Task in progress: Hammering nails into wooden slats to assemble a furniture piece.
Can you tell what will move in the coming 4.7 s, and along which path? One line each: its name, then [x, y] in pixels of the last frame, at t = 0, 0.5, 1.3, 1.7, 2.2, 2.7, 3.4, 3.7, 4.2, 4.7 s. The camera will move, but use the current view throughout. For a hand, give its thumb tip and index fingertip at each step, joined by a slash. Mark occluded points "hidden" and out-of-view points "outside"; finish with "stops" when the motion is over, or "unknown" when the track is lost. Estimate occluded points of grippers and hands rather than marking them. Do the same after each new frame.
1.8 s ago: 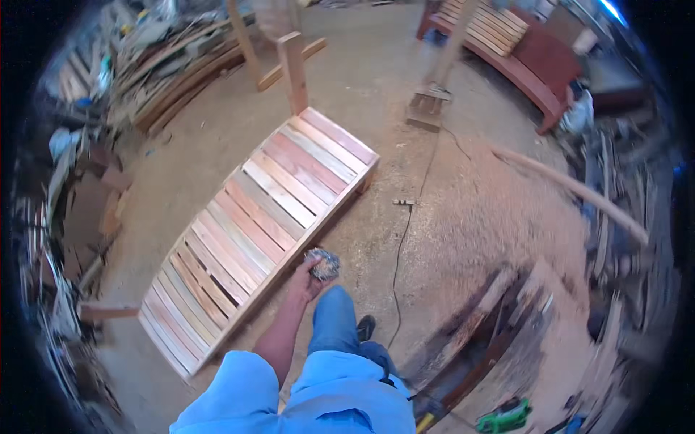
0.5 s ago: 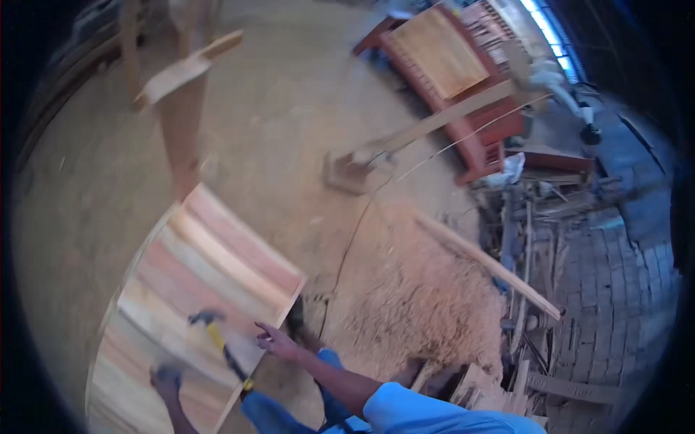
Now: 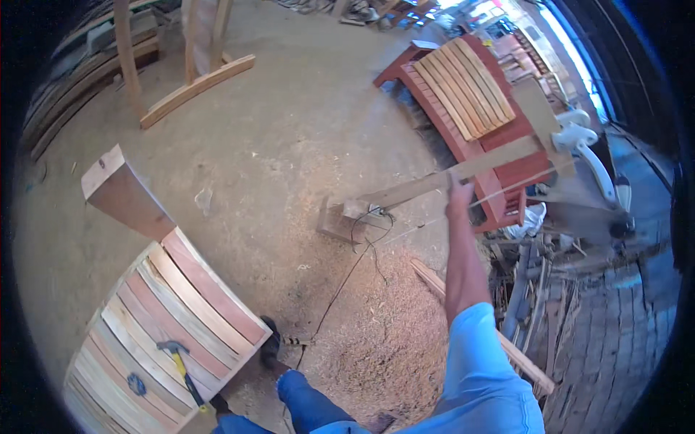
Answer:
electric fan on wooden stand: [462, 171] [465, 177] [473, 164] [486, 169] [472, 166] [460, 175] [508, 179] [508, 179] [518, 168] [502, 163]
left hand: outside outside outside/[237, 433] [237, 421]/[233, 419] [244, 433]/[235, 427] outside [169, 406]/[170, 400] [171, 404]/[172, 397] [221, 400]/[219, 397] [213, 409]/[209, 404]
right hand: [449, 170]/[464, 166] [464, 164]/[481, 167] [472, 155]/[484, 158] [484, 155]/[499, 163] [473, 151]/[483, 154] [455, 195]/[448, 193] [537, 297]/[534, 301] [573, 242]/[570, 245] [572, 168]/[584, 156] [550, 138]/[580, 122]

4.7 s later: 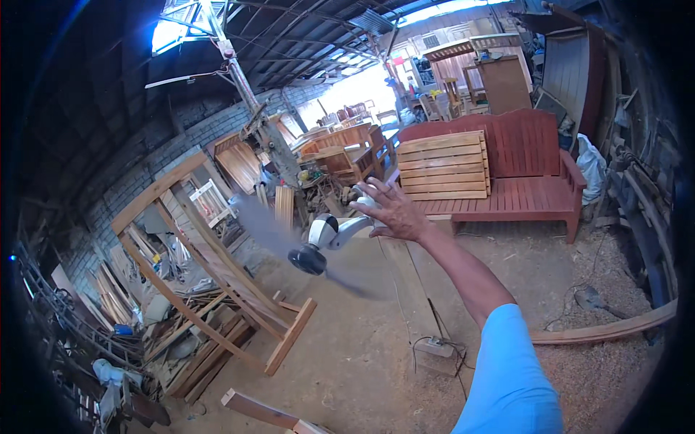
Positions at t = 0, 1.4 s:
right hand: [374, 236]/[353, 205] [365, 227]/[346, 217]

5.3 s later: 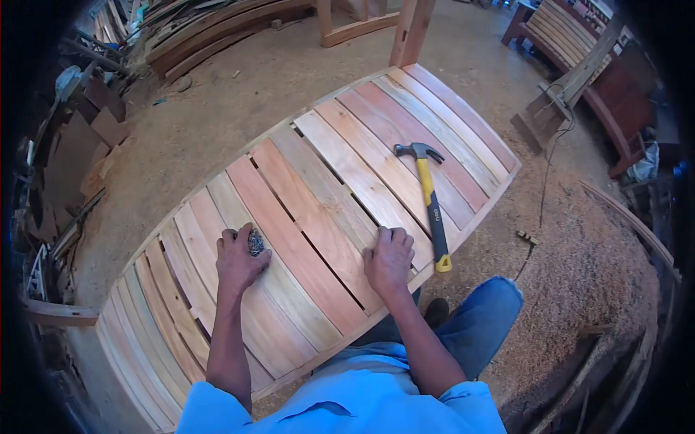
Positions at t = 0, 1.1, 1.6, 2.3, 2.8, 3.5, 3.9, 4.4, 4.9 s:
clump of nails: [254, 243] [240, 255] stops
tan wooden slat: [331, 197] [359, 194] [349, 187] [320, 215] [314, 219] [316, 220] [335, 182] [339, 169] [329, 178]
left hand: [267, 256]/[248, 226] [351, 248]/[340, 229] [315, 249]/[310, 236] [253, 262]/[249, 252] [232, 250]/[233, 244] [219, 244]/[219, 239] [236, 247]/[234, 236] [277, 206]/[277, 203] [279, 189]/[275, 181]
right hand: [368, 251]/[382, 228] [385, 228]/[377, 221] [333, 251]/[328, 243] [325, 250]/[302, 240] [325, 249]/[298, 238] [320, 247]/[300, 235] [340, 193]/[331, 186] [332, 170]/[325, 165] [318, 180]/[316, 172]

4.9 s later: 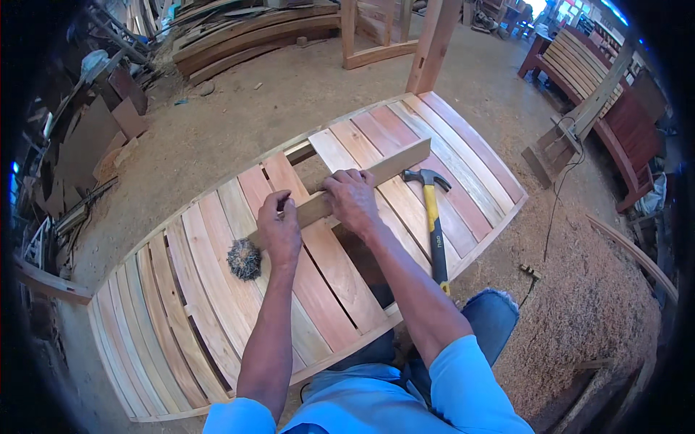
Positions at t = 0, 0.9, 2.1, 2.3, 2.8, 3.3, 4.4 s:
yellow and black claw hammer: [434, 225] [434, 225] [408, 227] [337, 216] [315, 218] [362, 260] [506, 288]
tan wooden slat: [337, 196] [328, 196] [324, 197] [322, 201] [321, 199] [344, 187] [497, 266]
left hand: [287, 202]/[283, 194] [281, 206]/[283, 204] [291, 207]/[290, 203] [293, 208]/[292, 204] [292, 210]/[289, 205] [284, 208]/[280, 199] [470, 243]/[469, 236]
right hand: [325, 197]/[324, 189] [315, 204]/[307, 198] [399, 229]/[413, 210] [341, 232]/[345, 186] [326, 237]/[315, 195] [361, 278]/[369, 240] [490, 306]/[518, 280]

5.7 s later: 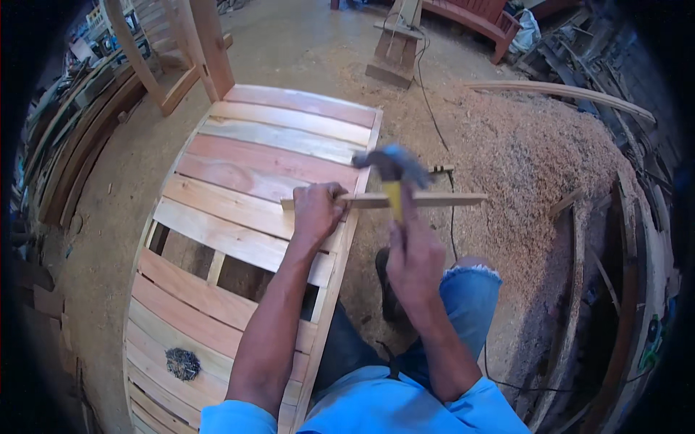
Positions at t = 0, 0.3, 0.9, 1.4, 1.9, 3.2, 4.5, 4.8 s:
yellow and black claw hammer: [396, 208] [386, 217] [383, 219] [398, 213] [406, 210] [386, 214] [393, 203] [380, 216]
tan wooden slat: [382, 200] [383, 207] [387, 201] [386, 197] [375, 202] [362, 203] [363, 205] [357, 208]
left hand: [346, 200]/[343, 192] [346, 200]/[344, 195] [349, 201]/[346, 193] [348, 200]/[347, 193] [330, 194]/[328, 191] [333, 224]/[318, 196] [182, 351]/[178, 349] [174, 354]/[173, 355]
right hand: [394, 231]/[401, 187] [390, 230]/[396, 193] [392, 238]/[401, 208] [391, 236]/[403, 195] [390, 194]/[396, 190] [373, 193]/[378, 196] [379, 193]/[387, 189] [365, 193]/[372, 192]

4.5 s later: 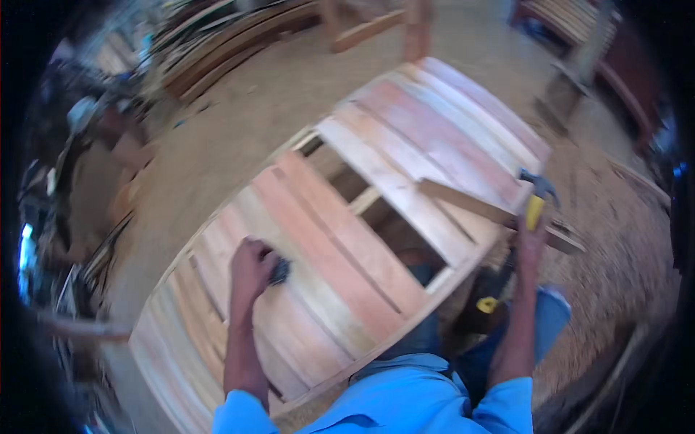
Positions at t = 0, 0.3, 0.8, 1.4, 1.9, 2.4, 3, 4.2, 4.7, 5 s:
yellow and black claw hammer: [527, 228] [515, 233] [513, 232] [523, 229] [513, 230] [510, 229] [511, 231] [538, 281] [536, 258] [577, 247]
tan wooden slat: [503, 216] [502, 216] [499, 216] [501, 214] [503, 215] [507, 216] [508, 219] [494, 205] [502, 215] [498, 214]
left hand: [273, 257]/[268, 253] [262, 256]/[260, 256] [256, 262]/[255, 260] [250, 258]/[251, 249] [359, 219]/[360, 215] [492, 205]/[494, 202] [494, 207]/[495, 204] [475, 208]/[468, 185] [486, 215]/[483, 198] [488, 218]/[485, 202]
right hand: [521, 213]/[527, 214] [514, 207]/[518, 210] [511, 203]/[516, 205] [519, 203]/[521, 208] [512, 204]/[514, 207] [506, 208]/[508, 214] [508, 213]/[517, 210] [533, 273]/[560, 250] [528, 266]/[554, 237] [560, 243]/[594, 215]

